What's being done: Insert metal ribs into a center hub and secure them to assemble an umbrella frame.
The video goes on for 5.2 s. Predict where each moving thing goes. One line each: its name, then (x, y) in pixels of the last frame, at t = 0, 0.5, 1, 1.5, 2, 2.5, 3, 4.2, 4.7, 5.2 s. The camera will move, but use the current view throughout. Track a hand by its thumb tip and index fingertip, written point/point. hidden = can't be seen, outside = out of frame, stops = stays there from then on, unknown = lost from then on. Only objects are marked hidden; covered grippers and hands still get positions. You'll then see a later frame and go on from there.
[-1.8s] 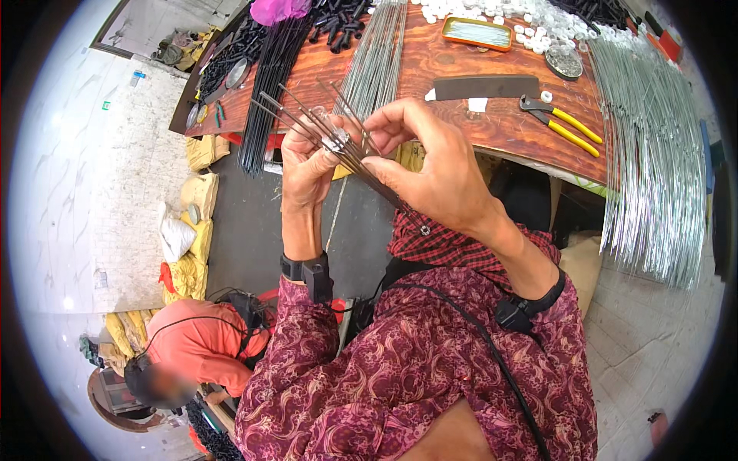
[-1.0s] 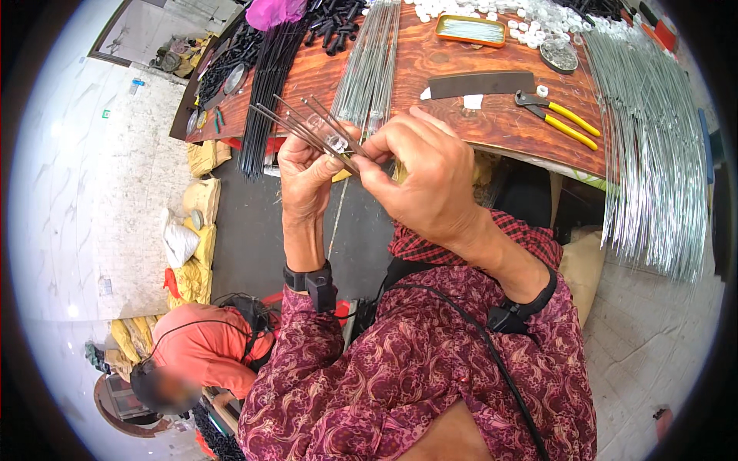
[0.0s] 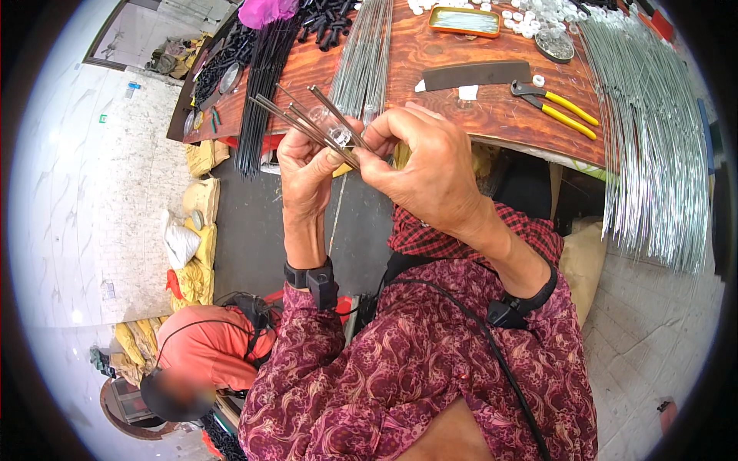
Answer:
umbrella rib assembly with clear hub: (344, 143) (351, 146) (346, 139) (342, 141) (345, 142) (346, 138) (342, 137) (334, 147) (331, 151) (329, 155)
left hand: (340, 155)/(331, 119) (342, 144)/(329, 112) (331, 142)/(318, 112) (333, 150)/(322, 117) (337, 151)/(329, 118) (338, 148)/(333, 111) (333, 149)/(321, 115) (325, 158)/(317, 121) (322, 162)/(314, 124) (320, 167)/(312, 127)
right hand: (368, 152)/(381, 144) (365, 146)/(370, 131) (373, 140)/(393, 96) (362, 164)/(377, 147) (369, 155)/(379, 147) (366, 158)/(379, 155) (362, 156)/(372, 149) (358, 163)/(369, 158) (357, 170)/(367, 162) (358, 165)/(362, 154)

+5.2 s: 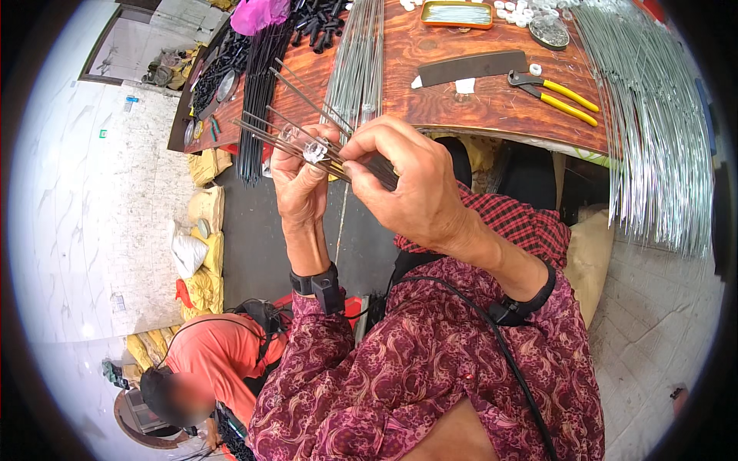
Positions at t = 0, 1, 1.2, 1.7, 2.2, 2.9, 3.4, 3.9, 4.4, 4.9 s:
umbrella rib assembly with clear hub: (326, 158) (335, 156) (343, 147) (345, 157) (328, 182) (324, 158) (322, 160) (324, 159) (331, 151) (338, 145)
left hand: (318, 170)/(308, 131) (327, 166)/(320, 132) (334, 155)/(322, 123) (336, 161)/(319, 125) (322, 191)/(299, 157) (320, 169)/(304, 132) (312, 173)/(302, 132) (317, 174)/(303, 133) (329, 165)/(311, 129) (336, 155)/(319, 123)
right hand: (356, 166)/(359, 155) (363, 166)/(362, 152) (367, 156)/(367, 143) (364, 159)/(371, 142) (347, 190)/(351, 175) (335, 172)/(350, 151) (340, 174)/(349, 153) (346, 169)/(348, 154) (351, 153)/(363, 147) (357, 149)/(369, 142)

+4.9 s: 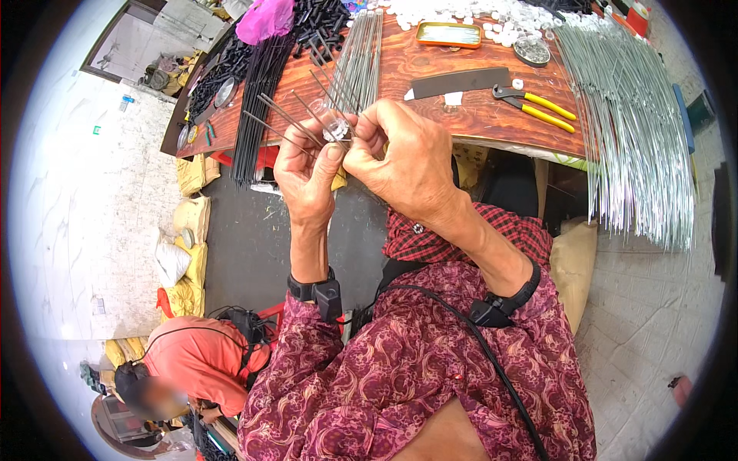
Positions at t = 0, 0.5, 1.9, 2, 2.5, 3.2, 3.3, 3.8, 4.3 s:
umbrella rib assembly with clear hub: (341, 137) (341, 140) (344, 134) (342, 132) (339, 136) (331, 147) (332, 148) (335, 153) (328, 159)
left hand: (340, 145)/(326, 117) (340, 148)/(323, 122) (341, 141)/(327, 116) (340, 140)/(327, 118) (336, 138)/(319, 116) (327, 156)/(308, 130) (327, 159)/(310, 130) (333, 167)/(312, 138) (321, 177)/(306, 131)
right hand: (358, 142)/(370, 135) (358, 143)/(368, 135) (359, 136)/(369, 128) (356, 136)/(369, 129) (352, 140)/(365, 132) (348, 148)/(360, 144) (349, 148)/(361, 145) (350, 159)/(360, 149) (349, 165)/(358, 153)

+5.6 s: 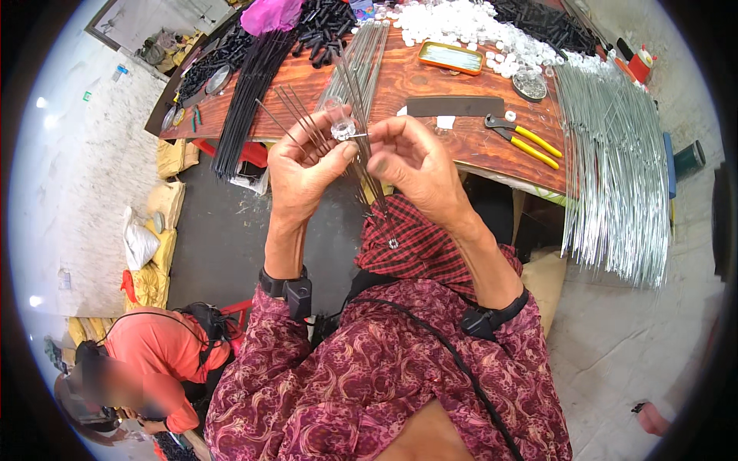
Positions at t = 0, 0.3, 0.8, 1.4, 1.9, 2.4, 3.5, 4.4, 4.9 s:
umbrella rib assembly with clear hub: (352, 142) (349, 141) (351, 143) (358, 139) (362, 137) (363, 135) (389, 118) (396, 116) (390, 115)
left hand: (350, 146)/(338, 112) (347, 145)/(336, 113) (350, 150)/(337, 125) (359, 142)/(343, 111) (376, 135)/(370, 98) (365, 131)/(379, 100) (398, 125)/(403, 119) (403, 120)/(403, 116) (401, 118)/(400, 111)
right hand: (369, 152)/(372, 139) (360, 157)/(368, 149) (362, 155)/(373, 151) (386, 137)/(345, 160) (385, 139)/(354, 169) (392, 134)/(350, 167) (421, 119)/(423, 111) (411, 108)/(420, 119) (415, 108)/(423, 106)

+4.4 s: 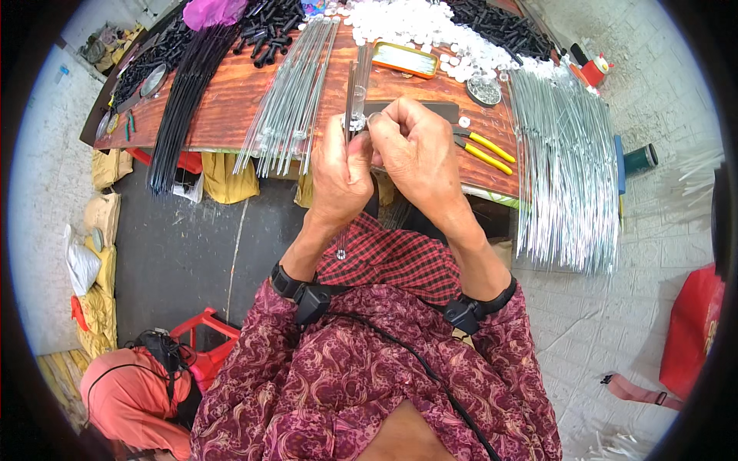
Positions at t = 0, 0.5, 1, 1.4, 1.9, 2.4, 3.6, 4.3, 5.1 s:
umbrella rib assembly with clear hub: (356, 130) (352, 130) (329, 135) (336, 142) (355, 142) (372, 145) (320, 150) (309, 153) (313, 149)
yellow-handled cutting pliers: (481, 148) (481, 148) (481, 148) (472, 142) (448, 158) (440, 139) (363, 178) (352, 178) (381, 164)
left hand: (364, 135)/(363, 129) (362, 133)/(361, 123) (340, 139)/(349, 132) (340, 149)/(358, 119) (364, 145)/(373, 112) (384, 152)/(381, 118) (311, 150)/(351, 129) (293, 150)/(335, 124) (317, 148)/(313, 118)
right hand: (376, 122)/(383, 133) (383, 125)/(392, 123) (428, 143)/(435, 140) (474, 156)/(487, 146) (446, 186)/(455, 190) (470, 161)/(452, 137) (352, 203)/(373, 196) (340, 203)/(355, 196) (383, 189)/(414, 176)

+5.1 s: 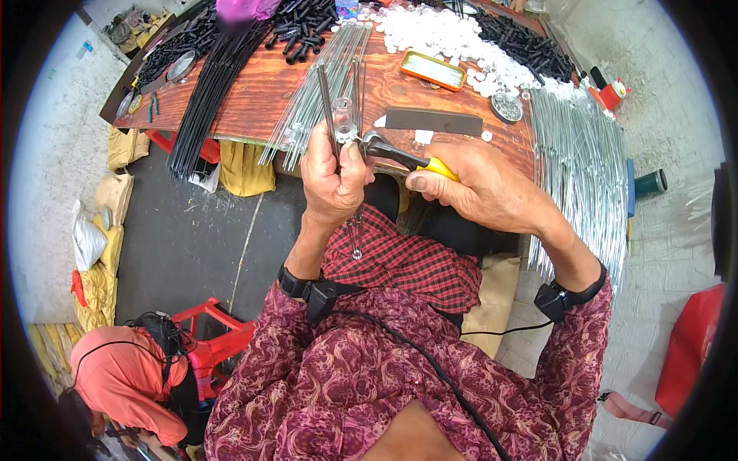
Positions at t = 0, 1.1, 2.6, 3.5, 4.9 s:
umbrella rib assembly with clear hub: (347, 143) (340, 141) (374, 142) (370, 143) (379, 150)
yellow-handled cutting pliers: (415, 163) (392, 168) (442, 193) (436, 190) (444, 197)
left hand: (352, 143)/(350, 115) (339, 139)/(349, 116) (380, 152)/(394, 127) (371, 153)/(389, 127) (378, 154)/(397, 131)
right hand: (413, 186)/(441, 178) (384, 185)/(403, 181) (465, 185)/(448, 240) (461, 178)/(436, 224) (448, 207)/(435, 231)

